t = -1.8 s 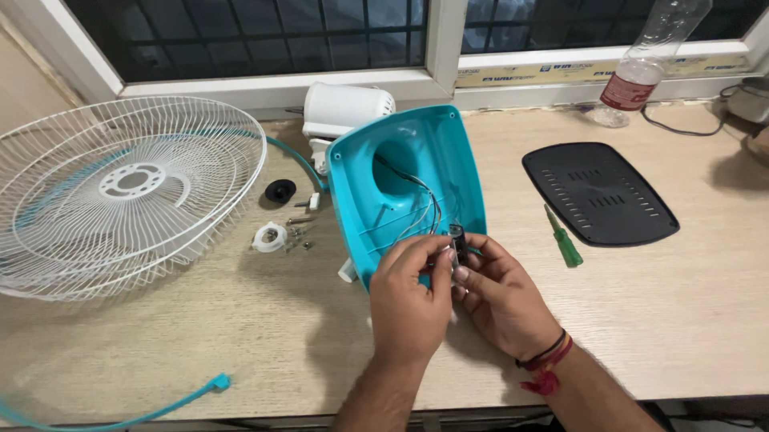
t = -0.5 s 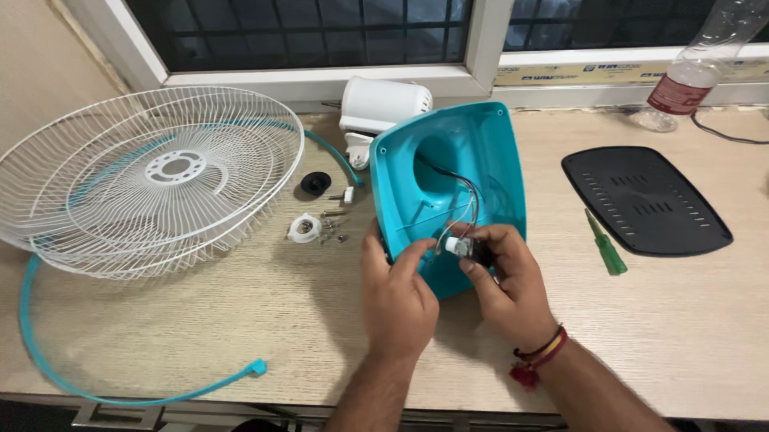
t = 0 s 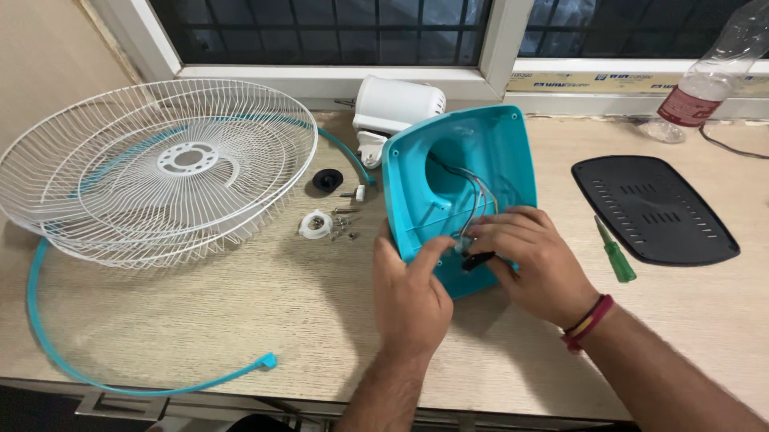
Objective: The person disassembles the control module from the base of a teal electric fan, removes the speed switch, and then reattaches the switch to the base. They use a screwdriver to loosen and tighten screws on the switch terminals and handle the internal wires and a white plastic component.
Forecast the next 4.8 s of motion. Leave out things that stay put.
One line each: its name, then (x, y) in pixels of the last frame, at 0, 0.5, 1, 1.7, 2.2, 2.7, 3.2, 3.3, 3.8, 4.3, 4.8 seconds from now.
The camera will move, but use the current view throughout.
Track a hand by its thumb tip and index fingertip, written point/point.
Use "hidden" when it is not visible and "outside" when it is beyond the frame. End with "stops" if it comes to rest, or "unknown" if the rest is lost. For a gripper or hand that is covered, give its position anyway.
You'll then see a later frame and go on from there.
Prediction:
left hand: (427, 273)/(448, 237) (423, 271)/(432, 220) (426, 272)/(436, 231) (429, 272)/(436, 239) (453, 266)/(445, 245) (458, 260)/(451, 243) (462, 261)/(455, 245) (462, 262)/(455, 244) (463, 262)/(456, 244) (470, 269)/(459, 240) (469, 271)/(462, 244)
right hand: (490, 266)/(475, 253) (481, 263)/(459, 242) (479, 270)/(459, 242) (468, 271)/(445, 230) (473, 266)/(459, 237) (502, 257)/(513, 222) (504, 256)/(523, 211) (505, 255)/(524, 211) (510, 251)/(507, 222) (513, 252)/(511, 221) (503, 254)/(490, 229)

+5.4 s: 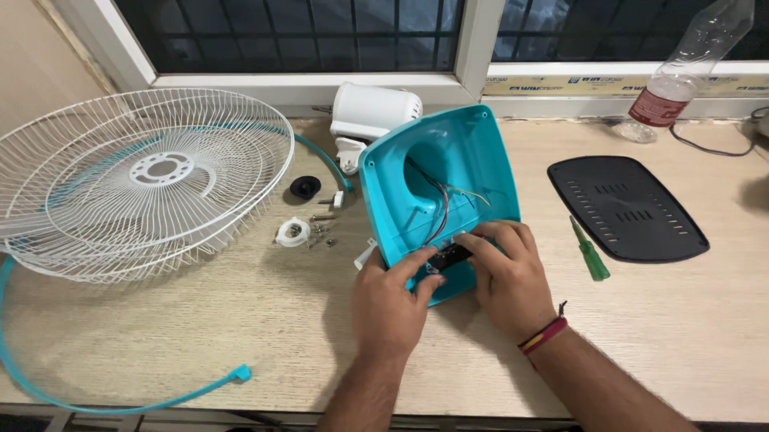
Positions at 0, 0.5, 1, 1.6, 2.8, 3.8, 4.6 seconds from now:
left hand: (442, 279)/(433, 247) (422, 273)/(427, 236) (417, 271)/(426, 237) stops
right hand: (476, 257)/(460, 237) (474, 259)/(456, 239) (470, 259)/(457, 235) (475, 252)/(479, 212) (476, 252)/(484, 214) (473, 254)/(475, 228) (464, 259)/(467, 227)

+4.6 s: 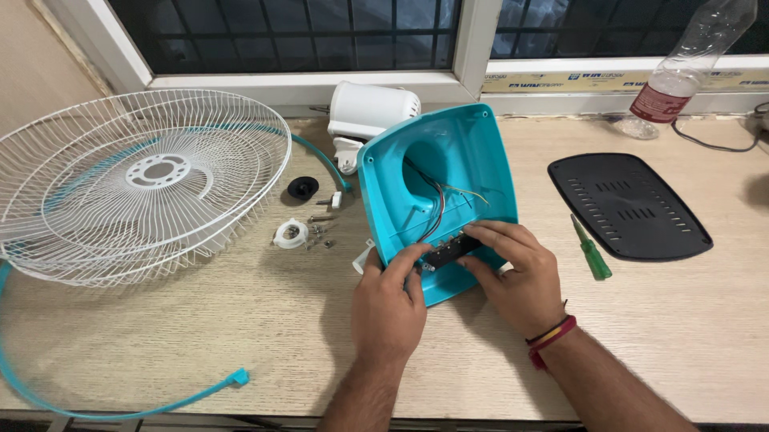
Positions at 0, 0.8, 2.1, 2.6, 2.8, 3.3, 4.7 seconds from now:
teal fan base with white motor: (436, 200) (438, 200) (448, 202) (463, 196) stops
black speed switch: (451, 251) (452, 251) (457, 251) (464, 242) stops
left hand: (417, 271)/(425, 246) (423, 273)/(428, 249) (425, 265)/(427, 242) (429, 255)/(430, 236) (429, 252)/(431, 232) (429, 252)/(429, 233) (442, 257)/(425, 232)
right hand: (464, 261)/(467, 229) (465, 261)/(467, 228) (519, 230)/(518, 229) (513, 251)/(534, 225) (489, 258)/(502, 223) (484, 253)/(491, 229) (480, 253)/(487, 228)

